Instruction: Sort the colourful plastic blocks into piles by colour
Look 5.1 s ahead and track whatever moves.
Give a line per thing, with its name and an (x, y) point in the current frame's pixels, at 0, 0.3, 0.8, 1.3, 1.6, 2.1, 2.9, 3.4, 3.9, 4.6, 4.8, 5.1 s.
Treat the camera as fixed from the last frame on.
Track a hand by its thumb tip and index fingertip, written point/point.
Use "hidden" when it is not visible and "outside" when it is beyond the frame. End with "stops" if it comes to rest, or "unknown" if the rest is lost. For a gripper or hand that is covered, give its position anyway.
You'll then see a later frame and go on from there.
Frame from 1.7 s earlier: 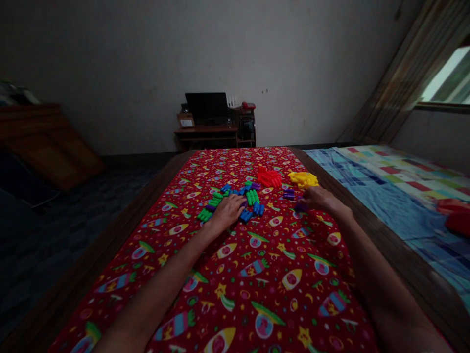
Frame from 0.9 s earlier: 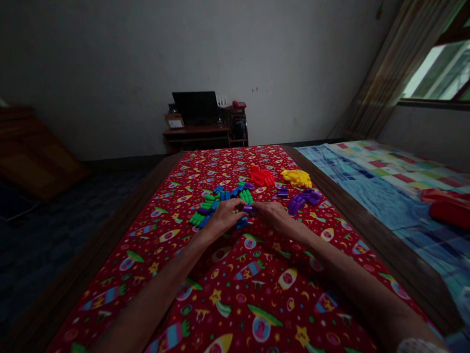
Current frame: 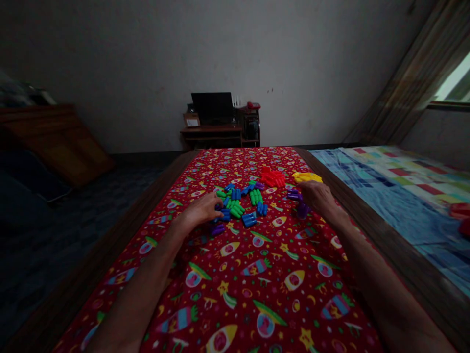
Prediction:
purple block: hidden (221, 205) (254, 216) hidden hidden hidden hidden hidden hidden hidden hidden hidden
purple block: (217, 230) (217, 230) hidden hidden hidden (276, 203) hidden hidden hidden hidden hidden hidden
left hand: (220, 213)/(222, 208) (216, 206)/(219, 203) (251, 216)/(252, 212) unknown
right hand: (305, 190)/(299, 191) (298, 194)/(294, 197) (261, 216)/(257, 215) (315, 195)/(315, 197) (300, 193)/(296, 191) (282, 204)/(282, 208) (278, 187)/(276, 190) (275, 187)/(272, 187) (322, 193)/(323, 198) (294, 199)/(295, 200) (305, 191)/(303, 189) (312, 191)/(311, 190)

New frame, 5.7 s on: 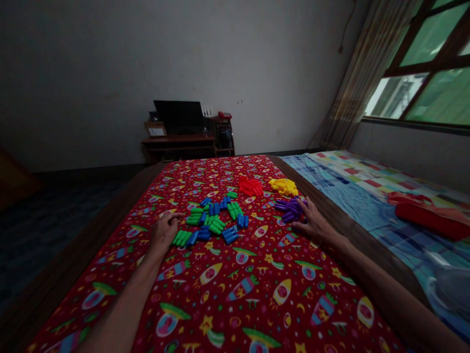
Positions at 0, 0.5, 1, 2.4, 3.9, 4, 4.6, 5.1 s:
pile of purple blocks: (291, 209) (295, 213) (295, 213) (295, 213) (290, 212) (291, 211) (286, 205) (297, 199)
pile of yellow blocks: (283, 186) (283, 186) (283, 186) (275, 181) (279, 183) stops
right hand: (292, 224)/(295, 202) (291, 184)/(295, 175) (285, 185)/(287, 173) (276, 190)/(275, 174) (294, 199)/(291, 192) (294, 208)/(293, 195) (284, 219)/(285, 199) (276, 208)/(276, 207)

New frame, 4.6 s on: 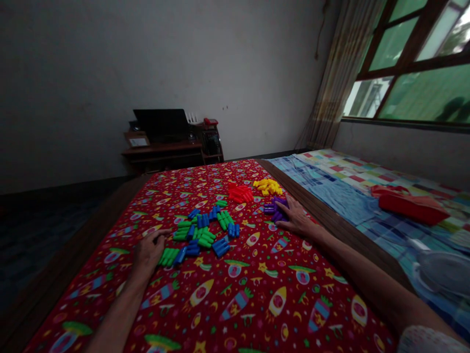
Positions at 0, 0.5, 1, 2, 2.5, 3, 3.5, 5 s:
pile of purple blocks: (276, 209) (287, 202) (280, 205) (286, 209) stops
blue block: (234, 230) (234, 230) (234, 230) (227, 231) (233, 217) (241, 216) (249, 215) (249, 215)
right hand: (276, 223)/(275, 203) (267, 213)/(267, 211) (278, 209)/(277, 199) (227, 231)/(220, 231) (233, 213)/(227, 211) (233, 213)/(228, 210) (210, 230)/(213, 230) (208, 224)/(202, 216)

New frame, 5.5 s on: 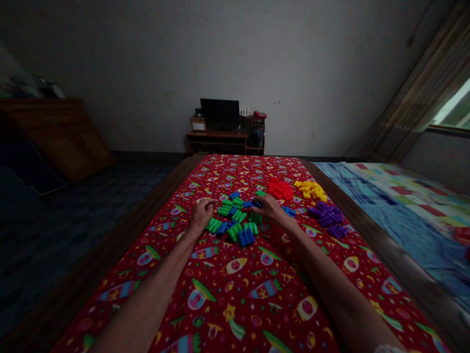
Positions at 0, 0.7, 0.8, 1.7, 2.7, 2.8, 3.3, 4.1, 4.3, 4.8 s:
blue block: (222, 228) hidden hidden hidden (228, 205) (229, 204) (276, 194) hidden hidden hidden
blue block: hidden hidden hidden (231, 228) (231, 228) (231, 228) (232, 227) (245, 207) (251, 205) (276, 207)
left hand: (211, 204)/(217, 203) (238, 210)/(238, 197) (242, 210)/(238, 197) (224, 221)/(231, 219) (230, 207)/(230, 198) (232, 204)/(229, 197) (237, 219)/(237, 216) (241, 209)/(239, 210) (243, 206)/(244, 206) (225, 196)/(230, 197)
right hand: (250, 209)/(251, 206) (275, 210)/(274, 207) (267, 206)/(265, 202) (280, 204)/(280, 208) (287, 199)/(289, 199) (283, 195)/(286, 199) (277, 195)/(272, 194) (258, 201)/(253, 201) (254, 207)/(249, 204) (284, 208)/(273, 206)

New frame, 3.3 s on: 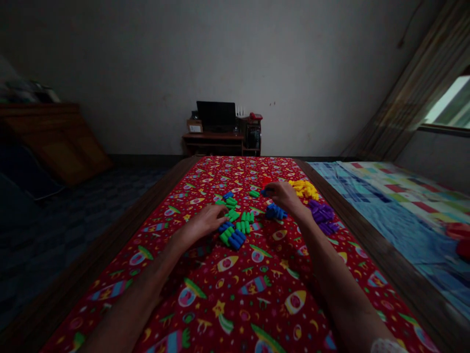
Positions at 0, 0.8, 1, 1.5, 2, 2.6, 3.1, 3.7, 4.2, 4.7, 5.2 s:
blue block: (224, 227) (236, 207) (242, 204) (269, 206) hidden hidden hidden hidden hidden hidden hidden
blue block: (236, 239) (236, 239) (236, 239) (236, 239) (236, 239) (240, 241) (241, 218) (286, 210) hidden hidden hidden
bunch of green blocks: hidden hidden hidden hidden hidden (226, 218) (226, 218) (226, 221) (232, 221) (225, 223) (236, 244)
left hand: (229, 218)/(230, 216) (232, 208)/(231, 210) (234, 205)/(235, 205) (217, 196)/(223, 197) (233, 193)/(232, 192) (240, 249)/(245, 236) (240, 211)/(241, 208) (238, 227)/(241, 216) (219, 214)/(224, 205) (203, 208)/(207, 202) (230, 224)/(239, 219)
right hand: (268, 194)/(264, 193) (248, 199)/(244, 200) (245, 206)/(241, 203) (276, 206)/(265, 205) (266, 195)/(258, 191) (282, 204)/(281, 210) (238, 226)/(230, 223) (288, 206)/(284, 208) (266, 194)/(263, 198) (225, 195)/(224, 204) (244, 230)/(238, 223)

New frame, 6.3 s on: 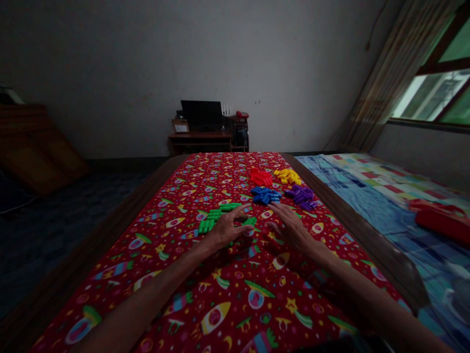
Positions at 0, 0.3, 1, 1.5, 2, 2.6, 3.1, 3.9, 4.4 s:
green block: (250, 223) (262, 224) (290, 223) hidden hidden hidden hidden hidden hidden
green block: hidden hidden hidden hidden (202, 230) (202, 234) (248, 218) (289, 216) hidden
green block: hidden hidden hidden hidden hidden hidden hidden (205, 214) (256, 220)
left hand: (254, 227)/(251, 206) (253, 226)/(255, 216) (223, 215)/(225, 210) (226, 220)/(224, 214) (251, 222)/(246, 218) (213, 227)/(215, 219) (246, 224)/(245, 214) (210, 217)/(213, 207) (250, 229)/(248, 206)
right hand: (270, 225)/(265, 208) (260, 227)/(255, 223) (252, 235)/(245, 224) (272, 217)/(270, 216) (250, 229)/(242, 220) (277, 208)/(279, 214) (252, 222)/(248, 217) (286, 199)/(292, 204) (259, 219)/(253, 215)

